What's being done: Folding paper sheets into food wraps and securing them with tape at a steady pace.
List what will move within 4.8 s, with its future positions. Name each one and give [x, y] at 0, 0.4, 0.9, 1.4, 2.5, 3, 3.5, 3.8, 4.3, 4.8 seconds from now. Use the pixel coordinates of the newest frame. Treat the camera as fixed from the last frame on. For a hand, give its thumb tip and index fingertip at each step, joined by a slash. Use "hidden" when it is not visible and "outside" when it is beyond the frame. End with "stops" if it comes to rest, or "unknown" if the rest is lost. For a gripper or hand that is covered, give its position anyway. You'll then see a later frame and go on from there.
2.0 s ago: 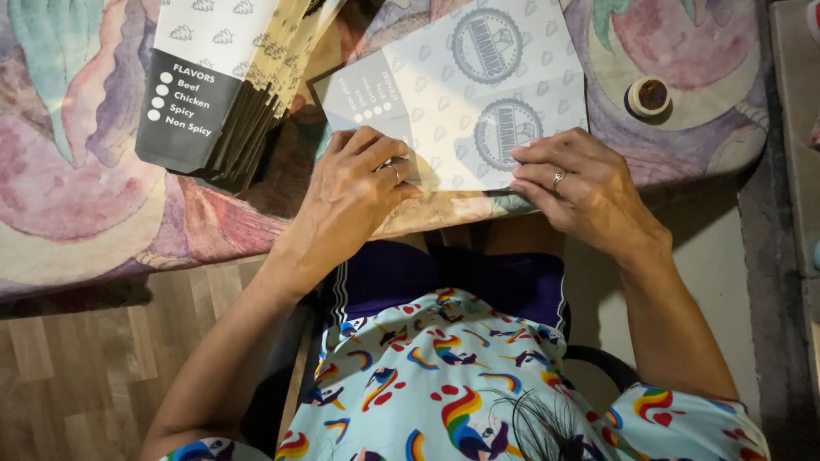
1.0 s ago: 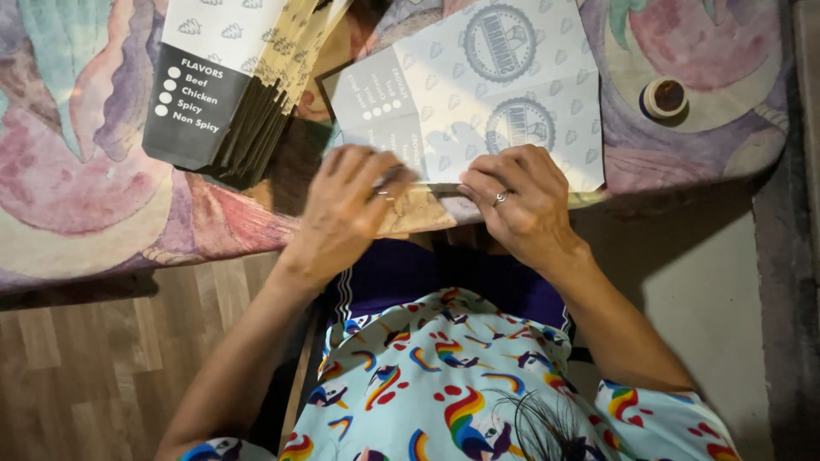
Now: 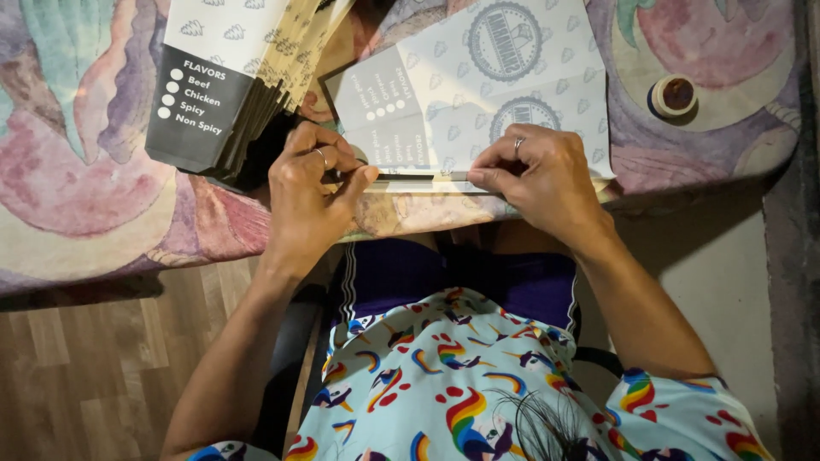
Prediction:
small round white jar: [673, 96] [673, 96] [673, 96] [673, 96] [673, 96] [673, 96] [560, 161] [614, 172] [619, 179] [599, 178]
left hand: [373, 164]/[356, 169] [370, 163]/[354, 170] [395, 192]/[402, 186] [459, 242]/[449, 170] [457, 260]/[475, 170] [448, 254]/[476, 168] stops
right hand: [468, 174]/[474, 171] [472, 181]/[470, 167] [474, 178]/[470, 166] [507, 171]/[513, 169] [544, 176]/[551, 162] [596, 180]/[608, 165] [538, 168]/[544, 165] [592, 182]/[603, 172] [597, 190]/[614, 181] [574, 191]/[586, 184]

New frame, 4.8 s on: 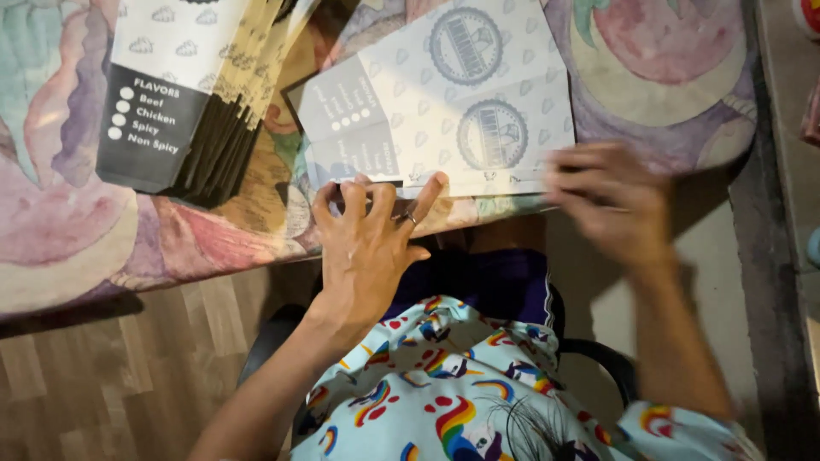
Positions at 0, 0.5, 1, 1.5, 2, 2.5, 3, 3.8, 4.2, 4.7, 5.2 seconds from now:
small round white jar: [564, 179] [529, 186] [400, 185] [379, 186] [400, 187] [339, 187] [273, 187] [271, 194] stops
left hand: [424, 257]/[442, 175] [421, 254]/[440, 176] [413, 230]/[372, 178] [417, 233]/[387, 176] [419, 198]/[406, 176] [400, 194]/[398, 179] [300, 212]/[296, 189] [342, 166]/[345, 165] [412, 224]/[395, 205] [409, 222]/[390, 195] [421, 208]/[391, 163]
right hand: [540, 193]/[551, 186] [511, 197]/[518, 190] [384, 207]/[384, 159] [389, 207]/[369, 142] [441, 203]/[439, 190] [437, 205]/[435, 190] [434, 184]/[439, 185] [434, 184]/[441, 183] [450, 154]/[457, 160] [425, 151]/[435, 172] [426, 57]/[428, 59]

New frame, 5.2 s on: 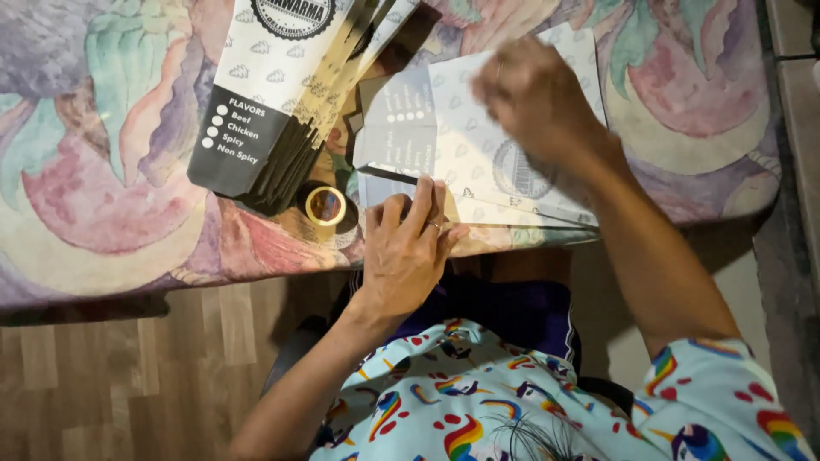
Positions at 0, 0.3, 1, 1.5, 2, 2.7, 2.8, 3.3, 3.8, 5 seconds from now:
printed shawarma wrapper sheet: [477, 134] [476, 139] [485, 163] [483, 167] [492, 167] stops
left hand: [465, 227]/[440, 185] [466, 226]/[439, 185] [461, 222]/[435, 202] [420, 211]/[425, 197] [404, 177]/[408, 176] [408, 175]/[415, 183] [405, 175]/[415, 182] [425, 185]/[432, 193] [442, 189]/[444, 198] [453, 232]/[472, 213]
right hand: [479, 95]/[480, 96] [460, 60]/[461, 49] [453, 192]/[459, 192] [454, 190]/[457, 191] [537, 208]/[531, 208] [555, 209]/[562, 197] [548, 217]/[555, 206] [553, 221]/[553, 215] [557, 216]/[555, 214] [334, 213]/[317, 212]

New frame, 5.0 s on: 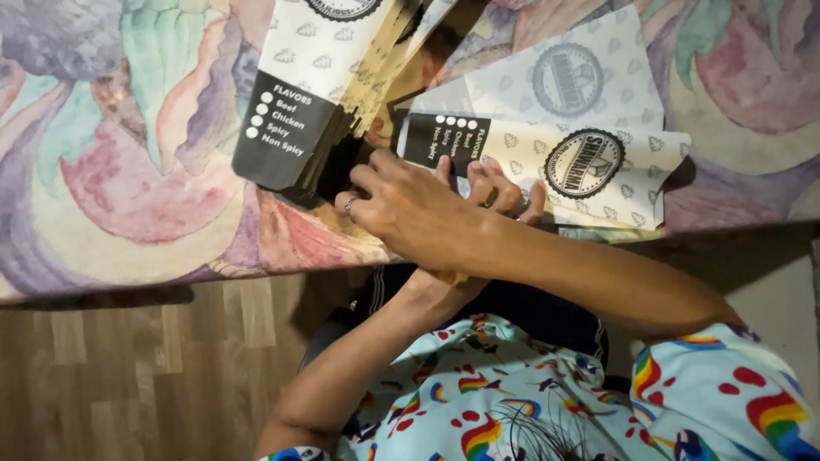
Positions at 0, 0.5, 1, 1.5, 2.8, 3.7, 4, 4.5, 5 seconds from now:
small round white jar: hidden hidden hidden hidden [704, 133] [709, 133] [720, 129] stops
printed shawarma wrapper sheet: [541, 161] [546, 158] [537, 155] [541, 158] [549, 158] [353, 50] [343, 68] [319, 69] [319, 69]
printed shawarma wrapper sheet: [545, 97] [545, 97] [545, 97] [545, 97] [545, 97] [545, 97] [545, 97] [547, 138] [546, 140]
left hand: [496, 228]/[517, 208] [504, 222]/[537, 184] [500, 220]/[543, 184] [497, 223]/[542, 183] [547, 277]/[548, 181] [340, 53]/[346, 7] [377, 123]/[304, 51] [395, 119]/[319, 21] [502, 220]/[499, 196]
right hand: [378, 206]/[360, 205] [482, 146]/[468, 128] [570, 138]/[558, 124] [472, 131]/[452, 120] [687, 137]/[702, 125] [702, 141]/[713, 123] [726, 141]/[728, 115] [586, 222]/[596, 201] [591, 219]/[594, 203]

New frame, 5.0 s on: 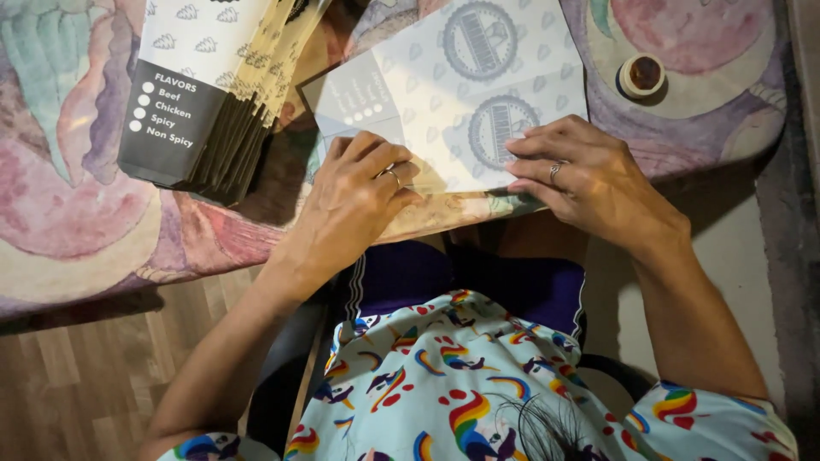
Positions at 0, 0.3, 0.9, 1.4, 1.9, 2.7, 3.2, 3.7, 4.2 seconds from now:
printed shawarma wrapper sheet: [455, 108] [453, 109] [452, 112] [448, 112] [444, 107] [442, 99] [437, 87] [438, 87] [452, 97]
left hand: [423, 196]/[414, 172] [415, 196]/[414, 166] [418, 187]/[417, 162] [414, 179]/[417, 169] [361, 185]/[361, 184] [345, 169]/[336, 175] [345, 163]/[334, 172] [374, 188]/[377, 183] [412, 222]/[414, 177]
right hand: [509, 184]/[508, 168] [510, 183]/[506, 169] [498, 195]/[504, 171] [494, 177]/[497, 172] [438, 175]/[442, 183] [432, 170]/[441, 177] [435, 169]/[434, 163] [442, 172]/[438, 162] [481, 169]/[487, 169]

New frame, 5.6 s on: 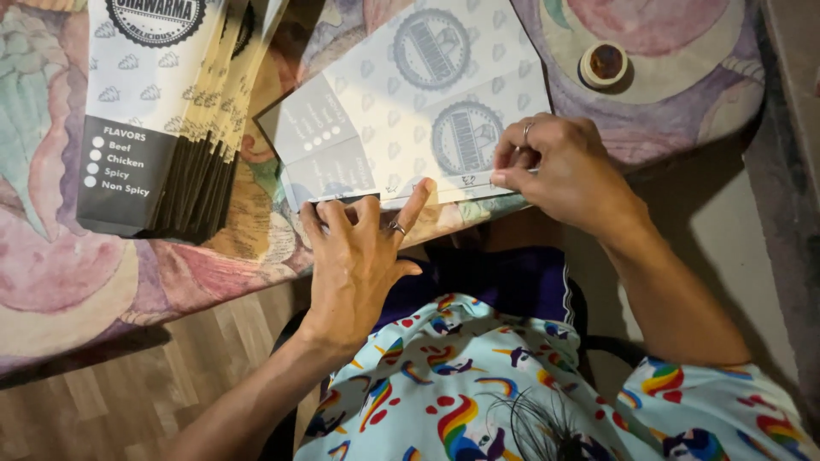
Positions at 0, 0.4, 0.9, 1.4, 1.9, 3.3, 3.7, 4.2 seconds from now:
small round white jar: [602, 65] [602, 65] [602, 65] [541, 176] [556, 168] [393, 192] [350, 197] [261, 210]
printed shawarma wrapper sheet: [410, 115] [410, 114] [412, 119] [412, 119] [410, 119] [400, 120] [402, 124] [396, 127]
left hand: [417, 271]/[432, 179] [417, 270]/[429, 180] [417, 266]/[429, 178] [413, 269]/[424, 177] [410, 266]/[424, 178] [396, 241]/[370, 187] [379, 226]/[367, 191] [284, 221]/[271, 201]
right hand: [494, 176]/[500, 173] [516, 168]/[536, 166] [574, 86]/[604, 70] [519, 191]/[529, 177] [537, 182]/[546, 168] [387, 215]/[374, 169] [407, 214]/[405, 197] [413, 209]/[409, 195]

